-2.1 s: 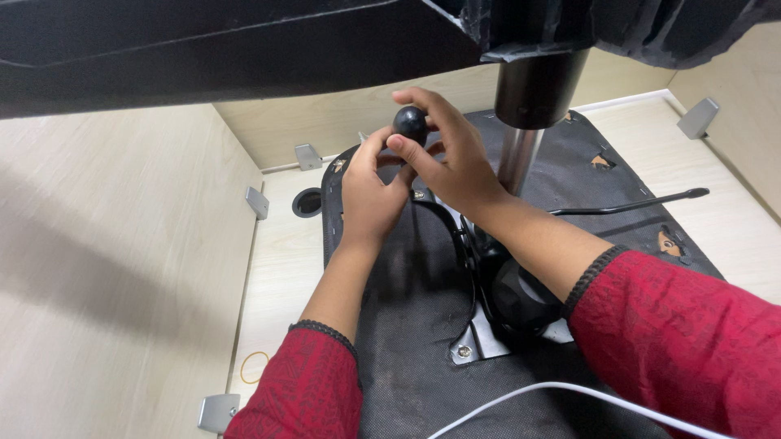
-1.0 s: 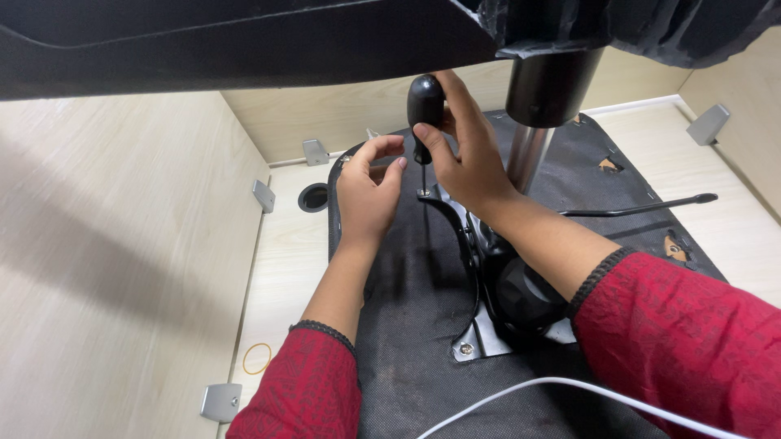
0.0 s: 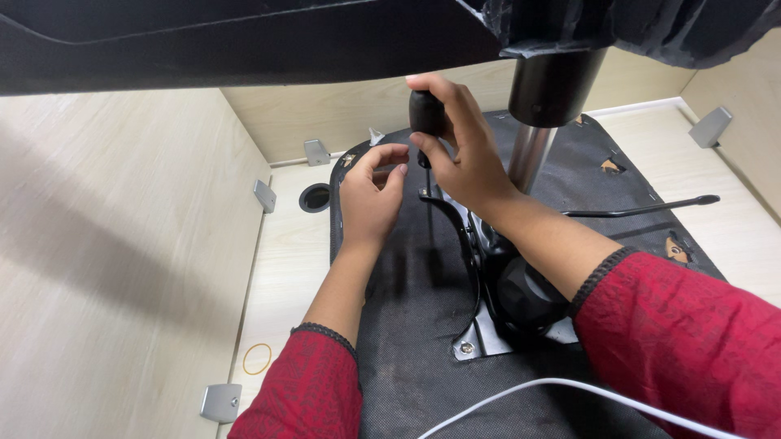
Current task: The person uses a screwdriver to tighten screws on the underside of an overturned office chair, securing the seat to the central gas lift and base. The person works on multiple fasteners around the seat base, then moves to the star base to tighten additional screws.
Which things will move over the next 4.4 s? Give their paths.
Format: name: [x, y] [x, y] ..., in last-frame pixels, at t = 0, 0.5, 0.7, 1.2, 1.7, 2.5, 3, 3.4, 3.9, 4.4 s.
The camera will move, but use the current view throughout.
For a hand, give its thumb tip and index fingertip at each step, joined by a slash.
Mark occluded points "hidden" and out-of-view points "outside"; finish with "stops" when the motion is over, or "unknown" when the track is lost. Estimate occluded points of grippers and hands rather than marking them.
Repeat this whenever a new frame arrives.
left hand: [402, 166]/[405, 148] [401, 168]/[404, 150] [400, 168]/[403, 151] [399, 170]/[404, 153] [399, 170]/[404, 153] [399, 171]/[404, 154] [420, 144]/[410, 113] [417, 142]/[410, 111] [418, 146]/[408, 122] [422, 150]/[410, 126]

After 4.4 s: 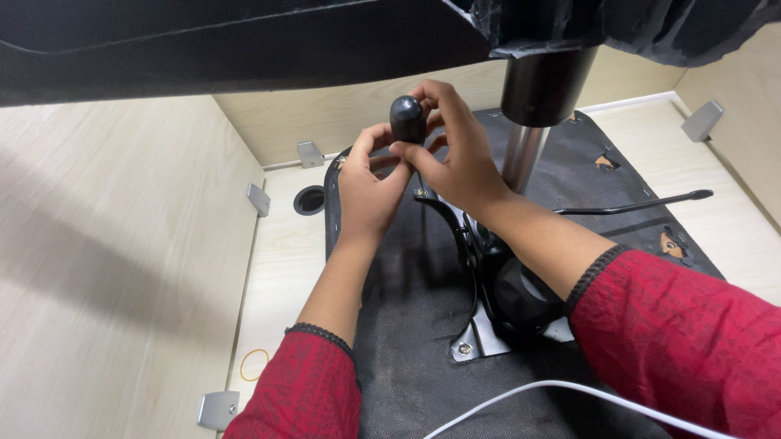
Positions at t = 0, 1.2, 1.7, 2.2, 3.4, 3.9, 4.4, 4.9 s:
black-handled screwdriver: [410, 135] [404, 135] [402, 138] [397, 140] [405, 135] [426, 159] [491, 186] [701, 141]
left hand: [413, 153]/[401, 128] [405, 149]/[396, 123] [399, 154]/[391, 133] [409, 156]/[398, 126] [427, 212]/[399, 174] [429, 239]/[401, 202] [437, 210]/[407, 178] [588, 190]/[559, 189]
right hand: [391, 148]/[411, 97] [396, 150]/[399, 103] [388, 161]/[406, 112] [392, 158]/[399, 113] [378, 156]/[394, 111] [421, 176]/[437, 126] [489, 203]/[503, 144] outside

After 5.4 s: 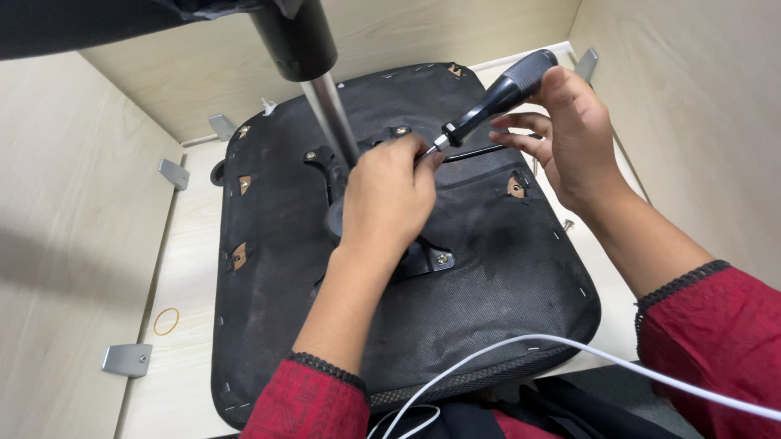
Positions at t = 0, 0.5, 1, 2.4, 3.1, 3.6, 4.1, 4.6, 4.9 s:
black-handled screwdriver: [480, 113] [459, 115] [461, 119] [451, 146] [456, 151] stops
silver screw: hidden [540, 182] [540, 182] [552, 192] [520, 199] [513, 208] [514, 203] stops
left hand: [433, 155]/[424, 159] [462, 157]/[452, 177] [466, 158]/[466, 182] [444, 189]/[448, 202] [447, 195]/[454, 202] stops
right hand: [555, 68]/[521, 83] [570, 168]/[558, 163] [540, 203]/[527, 173] [550, 186]/[553, 174] [525, 197]/[520, 192] [518, 211]/[511, 202] [519, 204]/[513, 195] stops

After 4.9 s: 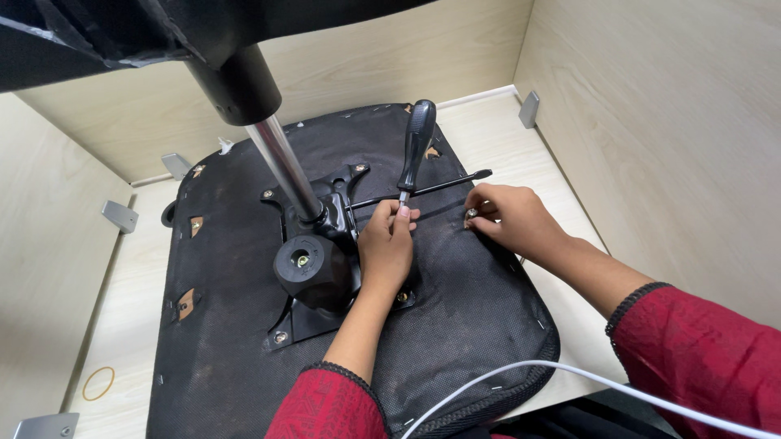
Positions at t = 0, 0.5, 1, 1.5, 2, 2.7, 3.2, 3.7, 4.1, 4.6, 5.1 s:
black-handled screwdriver: [412, 162] [413, 162] [415, 161] [455, 156] [520, 125] [517, 122] [517, 121] [519, 114] [516, 112] [496, 114] [477, 115]
left hand: [403, 208]/[410, 213] [403, 208]/[411, 213] [404, 208]/[411, 211] [434, 210]/[438, 204] [439, 196]/[436, 185] [469, 217]/[462, 200] [469, 210]/[467, 203] stops
right hand: [472, 220]/[471, 209] [471, 219]/[471, 213] [464, 211]/[471, 191] [474, 135]/[468, 128] [545, 79]/[554, 55] [539, 79]/[592, 26] [522, 85]/[574, 41] [513, 81]/[571, 45] [506, 86]/[568, 37] [477, 98]/[513, 26] [474, 109]/[477, 51]

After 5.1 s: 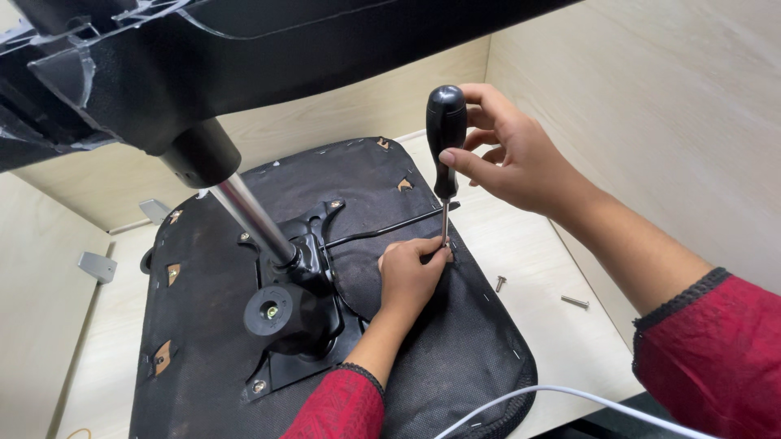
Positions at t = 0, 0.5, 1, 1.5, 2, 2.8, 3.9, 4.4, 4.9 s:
left hand: [448, 248]/[446, 241] [447, 246]/[449, 236] [442, 248]/[441, 241] [445, 249]/[445, 245] [459, 182]/[444, 169] [463, 172]/[452, 158] [458, 184]/[454, 173] [455, 180]/[446, 170] [461, 185]/[444, 157]
right hand: [442, 160]/[442, 104] [440, 179]/[441, 123] [442, 168]/[450, 103] [444, 176]/[441, 122] [425, 182]/[455, 141] [446, 163]/[432, 108] [455, 170]/[440, 110] [442, 174]/[431, 126] [445, 172]/[434, 131]

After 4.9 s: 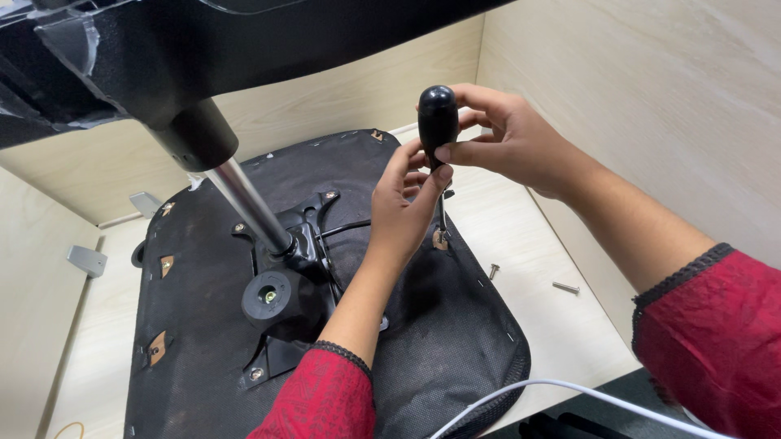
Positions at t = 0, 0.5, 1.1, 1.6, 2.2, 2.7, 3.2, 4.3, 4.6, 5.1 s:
black-handled screwdriver: [439, 151] [437, 148] [445, 149] [447, 153] [460, 150] [461, 149] [451, 144] [434, 150] stops
silver screw: [442, 237] [438, 238] [437, 238] [440, 237] [435, 236] [432, 234] [429, 233] [425, 236] stops
left hand: [450, 169]/[434, 143] [443, 161]/[441, 145] [461, 176]/[433, 146] [461, 183]/[444, 156] [469, 173]/[459, 158] [469, 173]/[453, 155] [460, 169]/[453, 154] [446, 169]/[431, 142] [445, 172]/[436, 150] [438, 163]/[433, 133]
right hand: [434, 156]/[424, 116] [443, 158]/[431, 105] [443, 158]/[438, 116] [440, 173]/[437, 137] [449, 170]/[447, 124] [457, 164]/[446, 117] [442, 163]/[437, 117] [424, 162]/[417, 116] [431, 157]/[431, 116] [435, 158]/[429, 118]

